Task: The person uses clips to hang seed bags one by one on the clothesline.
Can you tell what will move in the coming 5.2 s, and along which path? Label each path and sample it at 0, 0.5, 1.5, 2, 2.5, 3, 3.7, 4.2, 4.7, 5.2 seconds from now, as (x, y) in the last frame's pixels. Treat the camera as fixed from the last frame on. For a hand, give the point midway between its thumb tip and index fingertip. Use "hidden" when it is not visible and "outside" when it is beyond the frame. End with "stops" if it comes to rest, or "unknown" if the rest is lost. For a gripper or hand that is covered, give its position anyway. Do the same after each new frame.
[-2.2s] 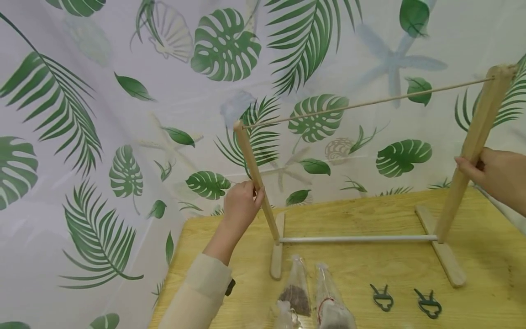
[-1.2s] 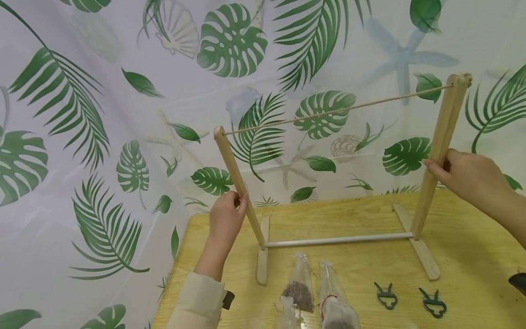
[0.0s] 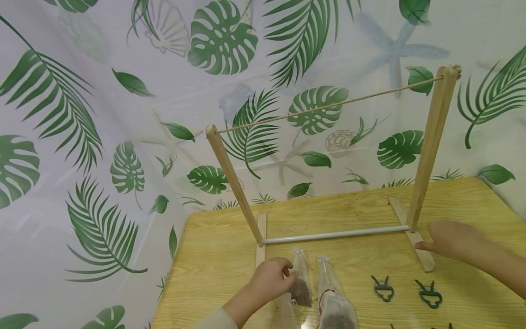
seed bag with red drawstring: (337, 313) (337, 313) (342, 316) (348, 318) (343, 296) (342, 241) (347, 204) (355, 184) (367, 159) (377, 145)
dark green clip: (429, 294) (429, 294) (424, 296) (417, 274) (410, 254) (403, 221) (398, 176) (426, 119) (412, 91) (394, 74)
left hand: (301, 262) (318, 284) (334, 302) (341, 304) (343, 274) (341, 224) (345, 186) (355, 165) (366, 137) (375, 121)
right hand: (418, 241) (416, 263) (408, 273) unknown

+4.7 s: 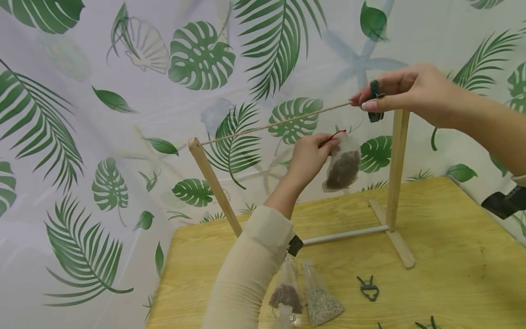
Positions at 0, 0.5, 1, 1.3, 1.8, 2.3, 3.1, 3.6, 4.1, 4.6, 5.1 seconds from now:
seed bag with red drawstring: (343, 164) (351, 150) (351, 143) (355, 141) (353, 142) (355, 148) stops
dark green clip: (375, 101) (359, 86) (359, 92) (361, 96) (362, 99) (360, 106) stops
left hand: (341, 143) (348, 128) (349, 120) (351, 116) (351, 118) (349, 127) (319, 174) (308, 222) (291, 257) (283, 286) (285, 303)
right hand: (362, 111) (347, 92) (346, 98) (348, 102) (349, 109) (355, 97) (414, 119) (412, 166) (394, 212) (383, 242) (378, 261)

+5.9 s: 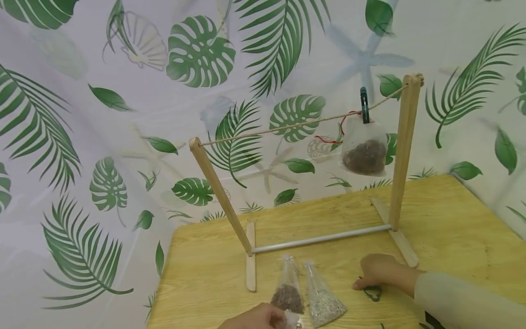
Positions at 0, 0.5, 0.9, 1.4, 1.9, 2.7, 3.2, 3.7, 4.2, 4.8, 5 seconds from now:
bag of black seeds: (292, 322) (289, 321) (291, 322) (292, 302) (306, 252) (302, 195) (311, 173) (314, 160) stops
dark green clip: (372, 292) (368, 273) (365, 260) (359, 238) (355, 218) (346, 165) (324, 122) (321, 94) (314, 110) (318, 118) (318, 119)
left hand: (293, 318) (291, 316) (294, 312) (298, 284) (307, 235) (305, 180) (313, 154) (318, 142) (319, 137) (314, 132) (313, 132)
right hand: (362, 272) (367, 268) (369, 259) (353, 244) (349, 226) (341, 179) (317, 142) (311, 103) (305, 112) (309, 120) (308, 122)

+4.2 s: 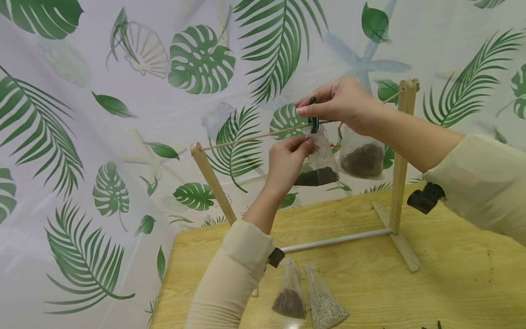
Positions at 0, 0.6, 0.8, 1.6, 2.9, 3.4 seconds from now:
dark green clip: (313, 115) (317, 123) (317, 124) (315, 129) stops
left hand: (318, 142) (313, 137) (312, 137) (312, 157) (312, 261) (313, 276)
right hand: (304, 117) (308, 125) (307, 126) (324, 132) (365, 227) (389, 270)

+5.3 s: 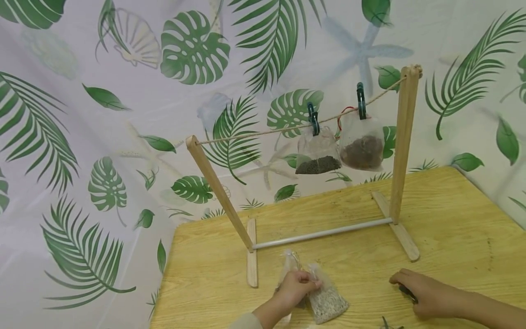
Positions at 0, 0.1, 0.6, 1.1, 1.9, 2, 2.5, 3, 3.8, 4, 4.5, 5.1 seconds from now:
bag of pale seeds: (327, 297) (328, 297) (326, 298) (315, 289) (301, 252) (299, 249) (284, 211) (280, 185) (282, 166) (282, 162) (284, 166) (285, 171)
dark green clip: (408, 292) (404, 293) (389, 292) (378, 278) (359, 254) (354, 246) (324, 199) (300, 144) (273, 119) (273, 122) (272, 125) (273, 132)
left hand: (322, 275) (323, 276) (328, 283) (320, 272) (306, 237) (303, 231) (290, 196) (281, 165) (278, 143) (278, 141) (280, 143) (280, 150)
right hand: (397, 284) (394, 284) (381, 284) unknown

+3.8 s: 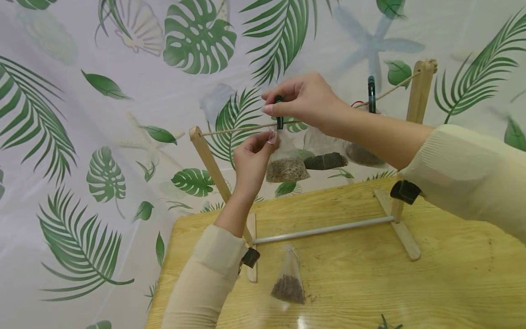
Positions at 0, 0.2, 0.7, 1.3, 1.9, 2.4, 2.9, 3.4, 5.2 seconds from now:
bag of reddish-brown seeds: (288, 281) (288, 281) (288, 281) (288, 281) (288, 281) (288, 281) (288, 281) (288, 281) (290, 295)
dark green clip: (279, 112) (279, 115) (278, 119) (278, 127) (277, 131) stops
left hand: (283, 137) (283, 136) (286, 138) (285, 145) (280, 153) (284, 188) (293, 220) (292, 252) (298, 269)
right hand: (274, 115) (273, 119) (275, 122) (281, 116) (305, 135) (325, 171) (337, 209) (357, 251) (379, 292)

